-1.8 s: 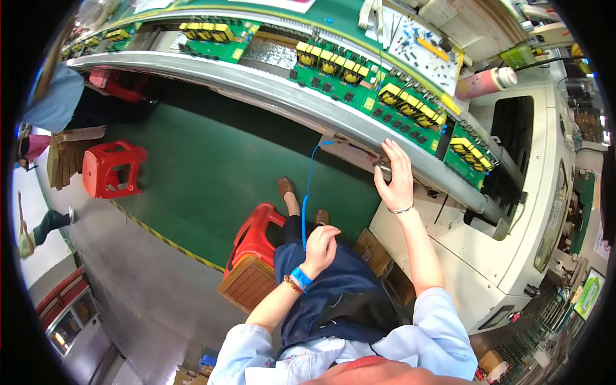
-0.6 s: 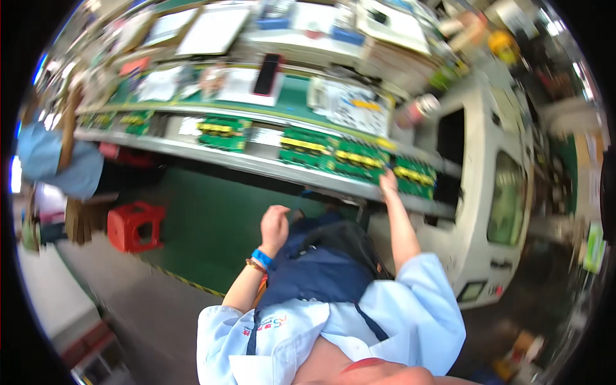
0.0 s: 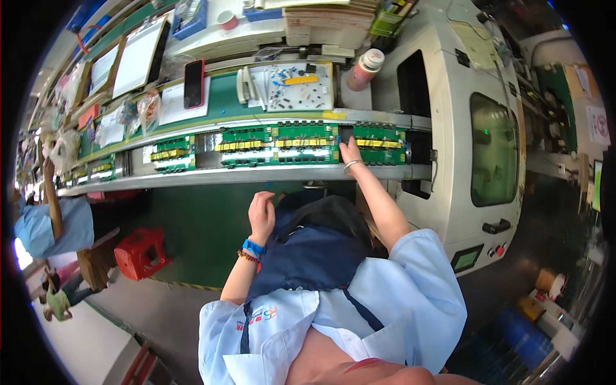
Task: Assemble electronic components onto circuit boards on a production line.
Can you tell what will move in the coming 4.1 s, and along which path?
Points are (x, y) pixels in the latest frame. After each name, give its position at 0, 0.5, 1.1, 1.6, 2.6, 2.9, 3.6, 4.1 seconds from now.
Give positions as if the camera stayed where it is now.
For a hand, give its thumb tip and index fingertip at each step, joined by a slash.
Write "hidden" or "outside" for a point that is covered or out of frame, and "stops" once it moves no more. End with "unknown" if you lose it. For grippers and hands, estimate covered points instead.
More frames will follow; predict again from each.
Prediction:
green circuit board with yellow transformers: (378, 144) (395, 144) (428, 150) hidden hidden hidden hidden hidden
left hand: (267, 199)/(272, 194) (274, 201)/(275, 196) (272, 201)/(272, 193) (282, 191)/(284, 185) (243, 188)/(245, 184) (224, 193)/(224, 187) (301, 177)/(303, 169) (262, 173)/(261, 165)
right hand: (340, 143)/(351, 135) (360, 131)/(368, 131) (387, 121)/(392, 122) (354, 151)/(352, 146) (249, 127)/(251, 119) (254, 127)/(255, 120) (348, 163)/(342, 165) (285, 165)/(282, 162)

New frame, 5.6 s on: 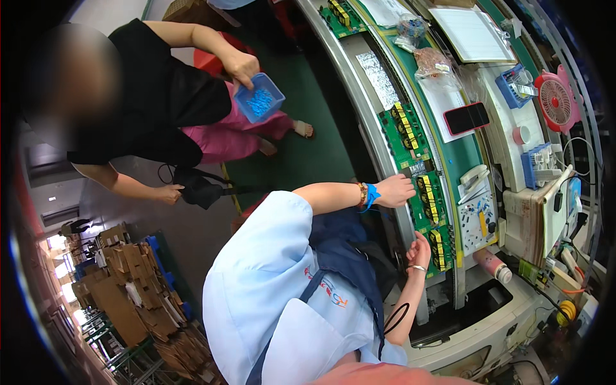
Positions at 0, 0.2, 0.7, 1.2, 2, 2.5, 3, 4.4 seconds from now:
small blue plastic bin: (259, 98) (259, 98) (259, 98) (300, 105) (300, 125) (333, 131) (332, 123) (316, 60)
bunch of clear plastic bags: hidden hidden hidden (478, 86) (478, 86) (478, 86) (462, 84) (492, 119)
left hand: (405, 199)/(406, 195) (404, 202)/(406, 198) (390, 200)/(400, 194) (305, 120)/(309, 113) (308, 142)/(316, 139) (339, 143)/(341, 140) (339, 150)/(338, 150) (476, 115)/(473, 106)
right hand: (419, 239)/(417, 231) (420, 239)/(418, 231) (408, 240)/(405, 232) (400, 242)/(398, 235) (431, 224)/(427, 217) (486, 121)/(483, 116) (465, 97)/(461, 94) (502, 142)/(507, 140)

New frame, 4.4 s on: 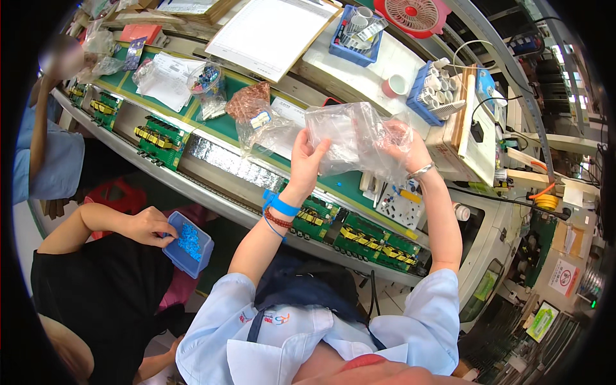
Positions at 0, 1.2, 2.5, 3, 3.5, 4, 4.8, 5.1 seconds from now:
bunch of clear plastic bags: (348, 138) (354, 143) (348, 108) (339, 80) stops
small clear zip bag: hidden hidden (391, 124) (414, 145) (361, 271) (327, 296) (266, 310) (270, 291)
left hand: (329, 141)/(321, 125) (329, 132)/(339, 134) (317, 99)/(326, 100) (369, 137)/(349, 95) (352, 256)/(355, 248) (315, 299)/(317, 300) (263, 303)/(263, 309) (269, 295)/(259, 288)
right hand: (375, 145)/(380, 132) (374, 142)/(368, 132) (405, 115)/(402, 115) (439, 169)/(433, 167) (398, 271)/(392, 270) (366, 273)/(372, 266) (271, 301)/(274, 298) (279, 288)/(277, 286)

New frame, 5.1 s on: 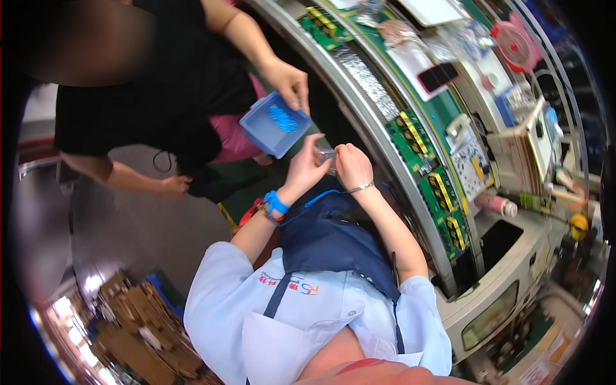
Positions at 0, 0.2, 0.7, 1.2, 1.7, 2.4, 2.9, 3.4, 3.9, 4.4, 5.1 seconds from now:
green circuit board with yellow transformers: (454, 234) (454, 234) (454, 234) (454, 234) (454, 234) (454, 234) (454, 234) (454, 234) (454, 234) (454, 234) (465, 241)
small blue plastic bin: (275, 124) (275, 124) (275, 124) (255, 155) (253, 158) (257, 163) (223, 164) hidden hidden hidden hidden
small clear zip bag: (327, 158) (321, 157) (312, 152) (302, 153) (285, 159) (279, 162) (300, 155) (433, 89) (441, 97) stops
left hand: (326, 159)/(321, 145) (309, 149)/(312, 147) (293, 152)/(292, 152) (278, 159)/(278, 155) (260, 151)/(261, 141) (256, 170)/(256, 163) (300, 162)/(296, 154) (439, 88)/(432, 88) (436, 238)/(446, 235) (432, 249)/(442, 245) (419, 229)/(430, 229)
right hand: (339, 156)/(340, 153) (331, 153)/(334, 148) (313, 137)/(314, 137) (299, 144)/(304, 145) (288, 149)/(298, 152) (282, 150)/(289, 152) (321, 145)/(321, 146) (428, 230)/(425, 225) (443, 259)/(448, 251) (439, 257)/(442, 248) (443, 240)/(451, 238)

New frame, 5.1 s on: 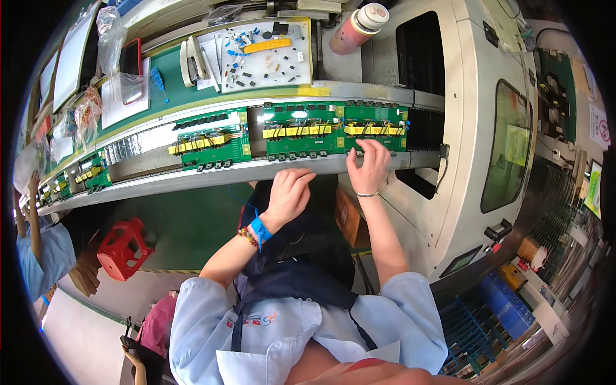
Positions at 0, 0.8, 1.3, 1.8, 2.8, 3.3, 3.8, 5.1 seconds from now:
green circuit board with yellow transformers: (375, 129) (407, 129) (412, 125) (436, 134) hidden hidden hidden hidden
left hand: (306, 185)/(313, 173) (274, 180)/(279, 171) (271, 140)/(273, 127) (296, 105)/(301, 102) (302, 117)/(304, 100) (307, 121)/(309, 102) (294, 181)/(297, 169) (300, 184)/(304, 169)
right hand: (354, 151)/(359, 139) (389, 130)/(402, 115) (411, 119)/(428, 110) (332, 103)/(320, 101) (339, 110)/(333, 97) (342, 108)/(333, 97) (358, 168)/(353, 161) (348, 175)/(343, 169)

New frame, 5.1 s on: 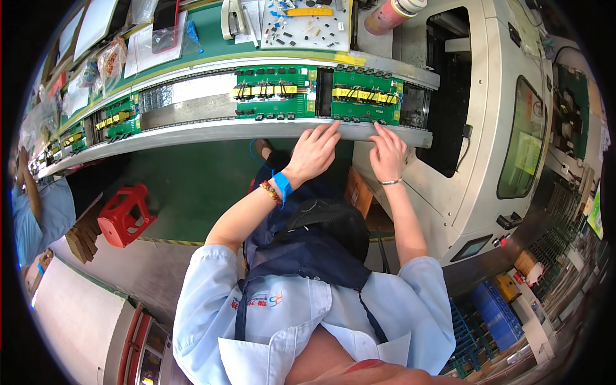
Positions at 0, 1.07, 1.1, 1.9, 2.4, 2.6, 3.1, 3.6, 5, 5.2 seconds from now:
left hand: (331, 148)/(337, 134) (300, 97)/(285, 83) (298, 97)/(283, 83) (239, 100)/(223, 88) (218, 124)/(214, 111) (232, 128)/(231, 115) (231, 129)/(232, 117) (204, 139)/(208, 125) (187, 116)/(187, 102) (190, 85)/(201, 82)
right hand: (376, 147)/(372, 140) (374, 144)/(371, 136) (374, 144)/(371, 136) (233, 63)/(232, 54) (234, 62)/(237, 58) (257, 90)/(256, 93) (261, 113)/(256, 110) (274, 127)/(269, 123) (250, 103)/(245, 92) (246, 77)/(240, 79)

